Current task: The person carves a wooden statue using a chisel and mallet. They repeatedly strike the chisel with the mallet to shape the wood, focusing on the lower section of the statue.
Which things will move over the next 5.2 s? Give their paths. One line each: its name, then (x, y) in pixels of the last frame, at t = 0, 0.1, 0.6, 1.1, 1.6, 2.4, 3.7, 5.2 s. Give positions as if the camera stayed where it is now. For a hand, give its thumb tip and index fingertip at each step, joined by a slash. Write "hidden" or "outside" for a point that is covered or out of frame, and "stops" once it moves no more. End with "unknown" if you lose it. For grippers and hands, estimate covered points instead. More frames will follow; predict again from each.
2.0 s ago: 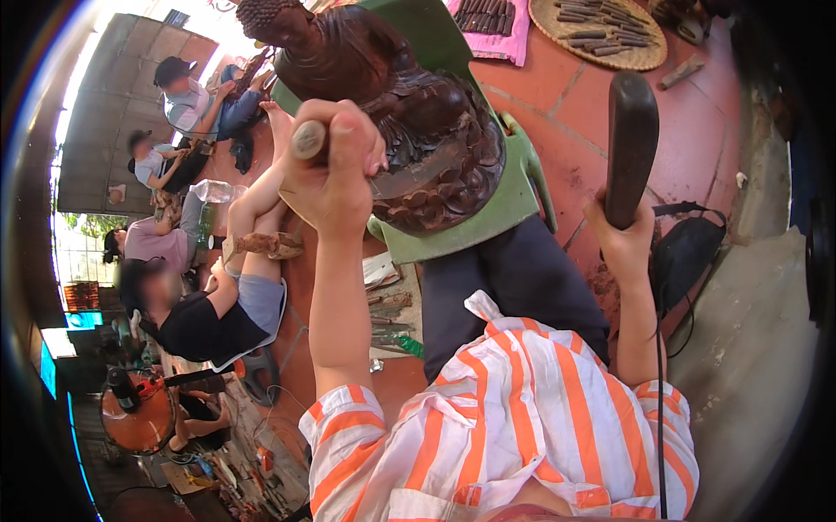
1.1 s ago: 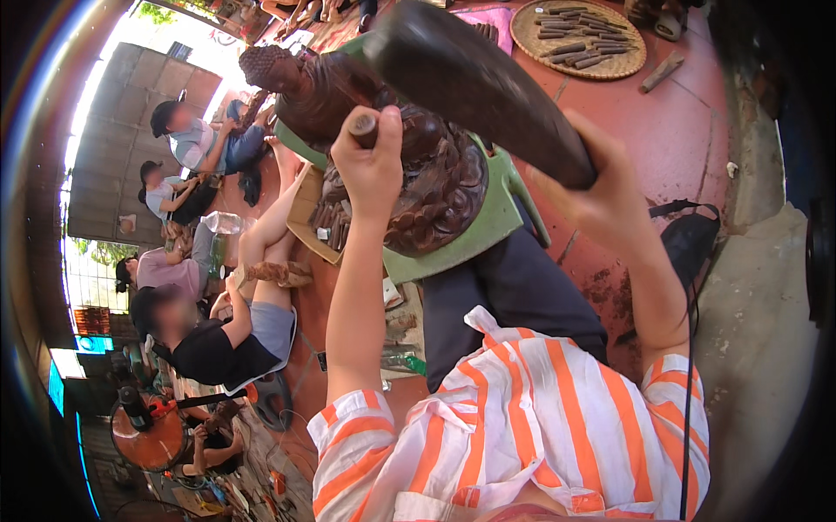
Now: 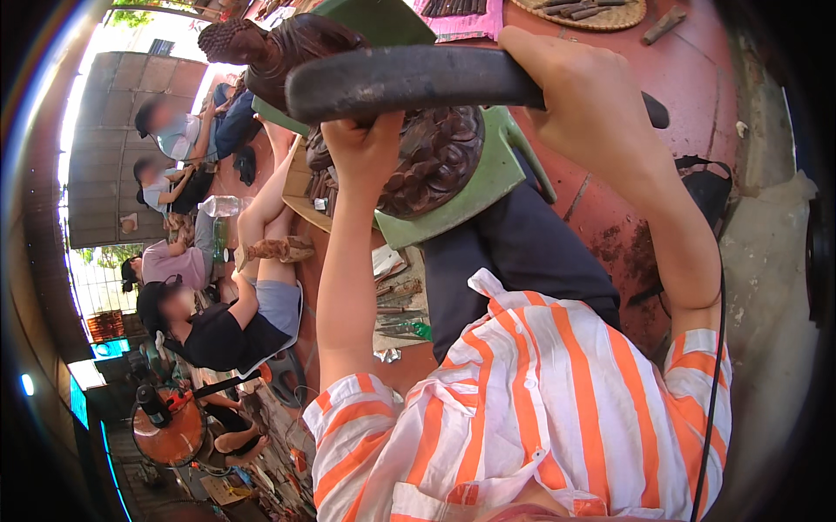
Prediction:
wood-handled chisel: (364, 121) (345, 107) (249, 154) (286, 164) (281, 170) (274, 181) hidden hidden
long dark wooden mallet: (457, 78) (434, 66) (426, 72) (405, 98) (352, 105) (327, 107) (366, 114) (394, 90)
left hand: (394, 93)/(390, 90) (380, 94)/(377, 95) (265, 125)/(280, 158) (319, 135)/(320, 146) (329, 123)/(331, 135) (295, 142)/(306, 162) (273, 132)/(288, 114) (369, 95)/(369, 104)
right hand: (528, 86)/(511, 56) (514, 98)/(498, 62) (525, 109)/(510, 58) (510, 119)/(482, 76) (434, 76)/(394, 50) (463, 92)/(429, 55) (477, 99)/(452, 65) (484, 88)/(465, 60)

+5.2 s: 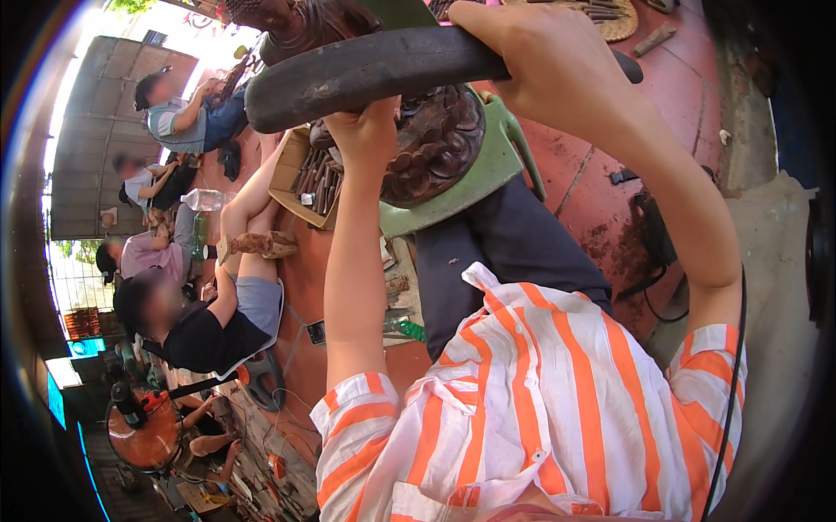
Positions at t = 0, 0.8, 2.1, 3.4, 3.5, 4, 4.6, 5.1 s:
wood-handled chisel: hidden hidden (256, 86) hidden hidden (254, 88) (301, 125) (236, 153)
long dark wooden mallet: (425, 61) (433, 68) (439, 50) (472, 71) (473, 68) (457, 38) (428, 64) (420, 65)
left hand: (385, 74)/(385, 83) (325, 95)/(335, 87) (278, 72)/(298, 63) (405, 84)/(398, 66) (405, 83)/(399, 65) (261, 78)/(285, 104) (337, 100)/(343, 116) (274, 117)/(279, 136)
right hand: (508, 69)/(495, 41) (525, 72)/(509, 39) (543, 75)/(525, 38) (525, 87)/(530, 63) (526, 86)/(530, 62) (541, 69)/(519, 28) (535, 89)/(520, 54) (519, 86)/(498, 47)

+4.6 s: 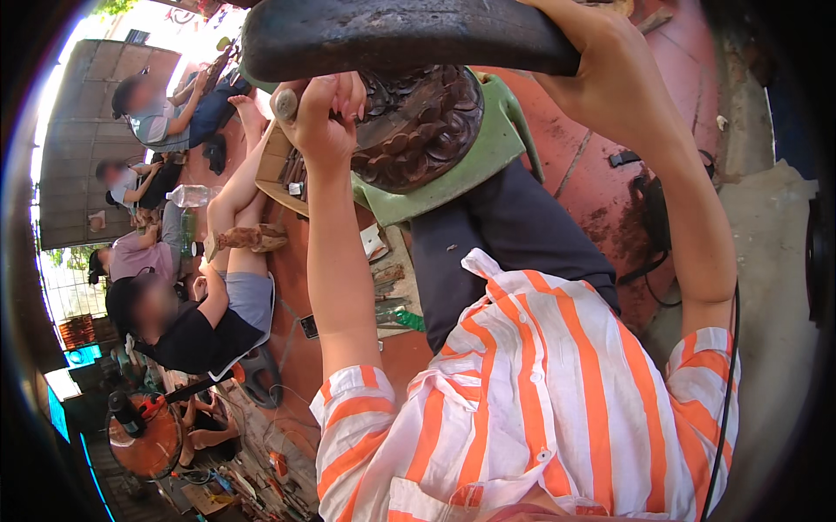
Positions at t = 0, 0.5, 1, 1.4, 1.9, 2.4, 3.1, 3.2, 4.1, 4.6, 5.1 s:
wood-handled chisel: (287, 104) (216, 138) (448, 145) (496, 150) (504, 155) (431, 139) (485, 157) (491, 165) (469, 193) (417, 143) (420, 134)
long dark wooden mallet: (431, 33) (421, 35) (607, 159) (668, 150) (629, 169) (625, 174) (567, 161) (626, 186) (570, 225) (643, 188) (649, 165)
left hand: (327, 76)/(333, 93) (258, 96)/(263, 117) (523, 172)/(492, 163) (501, 121)/(472, 134) (498, 138)/(482, 140) (517, 169)/(493, 170) (493, 145)/(471, 146) (490, 143)/(469, 149) (477, 162)/(448, 179) (499, 160)/(469, 180) (503, 137)/(472, 160)
right hand: (548, 63)/(534, 24) (531, 59)/(510, 15) (588, 147)/(603, 126) (587, 121)/(604, 123) (573, 117)/(587, 118) (574, 119)/(583, 121) (566, 113)/(576, 115) (564, 113)/(574, 115) (548, 122)/(557, 129) (574, 124)/(587, 123) (573, 118)/(582, 111)

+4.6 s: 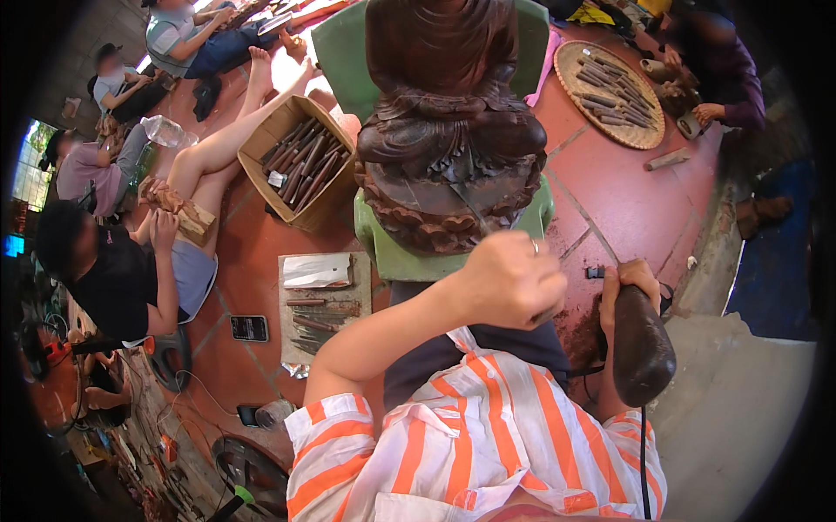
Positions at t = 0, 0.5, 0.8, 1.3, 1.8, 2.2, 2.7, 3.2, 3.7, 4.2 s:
wood-handled chisel: (486, 232) (496, 227) (573, 288) (494, 217) (521, 304) (465, 272) (528, 302) (549, 301) (552, 297) (545, 309)
long dark wooden mallet: (641, 339) (653, 325) (610, 309) (612, 324) (585, 356) (574, 352) (620, 351) (638, 348) (604, 322) (629, 350)
left hand: (553, 284)/(527, 296) (572, 272)/(545, 285) (575, 252)/(557, 262) (564, 264)/(546, 271) (537, 276)/(516, 286) (532, 328)/(491, 348) (549, 272)/(525, 285) (560, 265)/(541, 277) (559, 267)/(541, 276) (554, 271)/(533, 283)
right hand: (609, 266)/(624, 275) (607, 257)/(623, 262) (615, 258)/(626, 260) (601, 261)/(616, 268) (581, 275)/(595, 279) (579, 285)/(595, 294) (594, 288)/(611, 297) (602, 274)/(621, 283) (601, 265)/(615, 273) (600, 264)/(616, 272)

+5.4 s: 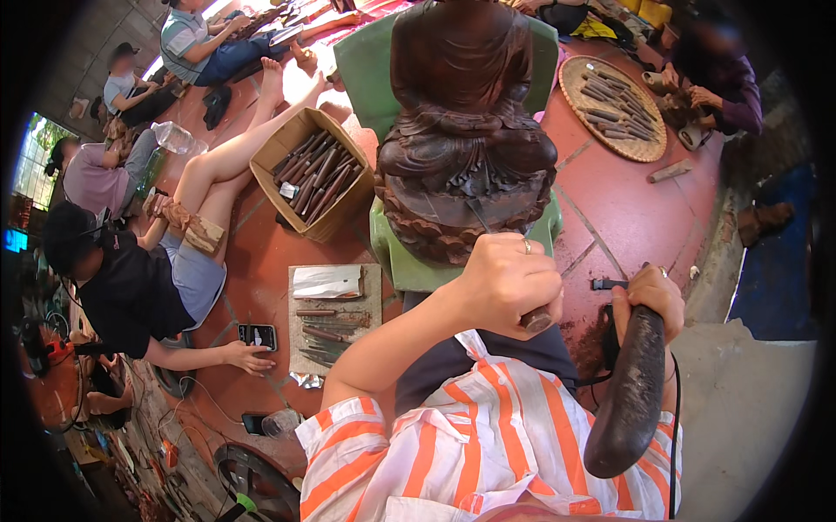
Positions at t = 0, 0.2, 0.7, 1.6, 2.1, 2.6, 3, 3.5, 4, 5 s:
wood-handled chisel: (533, 318) (526, 319) (473, 239) (495, 304) (561, 300) (466, 264) (334, 218) (343, 219) (352, 219) (634, 251)
long dark wooden mallet: (632, 378) (606, 361) (569, 328) (569, 381) (590, 387) (578, 337) (594, 227) (542, 172) (571, 154) (684, 276)
left hand: (547, 290)/(527, 298) (540, 295)/(523, 298) (508, 304)/(479, 303) (522, 355)/(488, 363) (573, 266)/(551, 281) (525, 321)/(496, 338) (358, 154)/(353, 164) (362, 151)/(369, 166) (383, 204)/(372, 219) (636, 225)/(608, 241)
right hand: (611, 287)/(632, 298) (617, 281)/(630, 291) (614, 292)/(622, 302) (609, 320)/(624, 324) (601, 299)/(619, 308) (578, 296)/(592, 302) (554, 261)/(564, 242) (518, 199)/(528, 181) (555, 177)/(555, 159) (632, 280)/(645, 273)

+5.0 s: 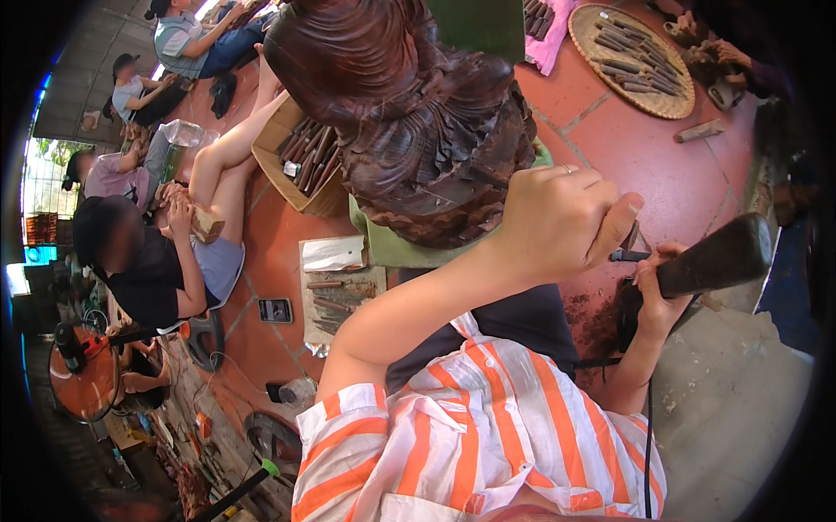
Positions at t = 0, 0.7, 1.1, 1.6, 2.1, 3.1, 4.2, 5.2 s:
wood-handled chisel: (627, 232) (624, 218) (622, 214) (614, 213) (618, 225) (608, 224) (612, 219) (616, 146)
long dark wooden mallet: (705, 262) (701, 264) (705, 267) (705, 268) (666, 234) (688, 259) (679, 254) (671, 207)
left hand: (629, 197)/(596, 216) (619, 172)/(588, 206) (617, 169)/(587, 202) (608, 168)/(572, 202) (609, 177)/(579, 210) (604, 182)/(574, 207) (603, 205)/(586, 212) (609, 116)/(583, 146)
right hand: (642, 260)/(658, 253) (644, 242)/(655, 245) (642, 238)/(652, 239) (642, 242)/(657, 247) (640, 236)/(649, 240) (632, 235)/(640, 244) (626, 251)/(632, 256) (621, 222)/(630, 219)

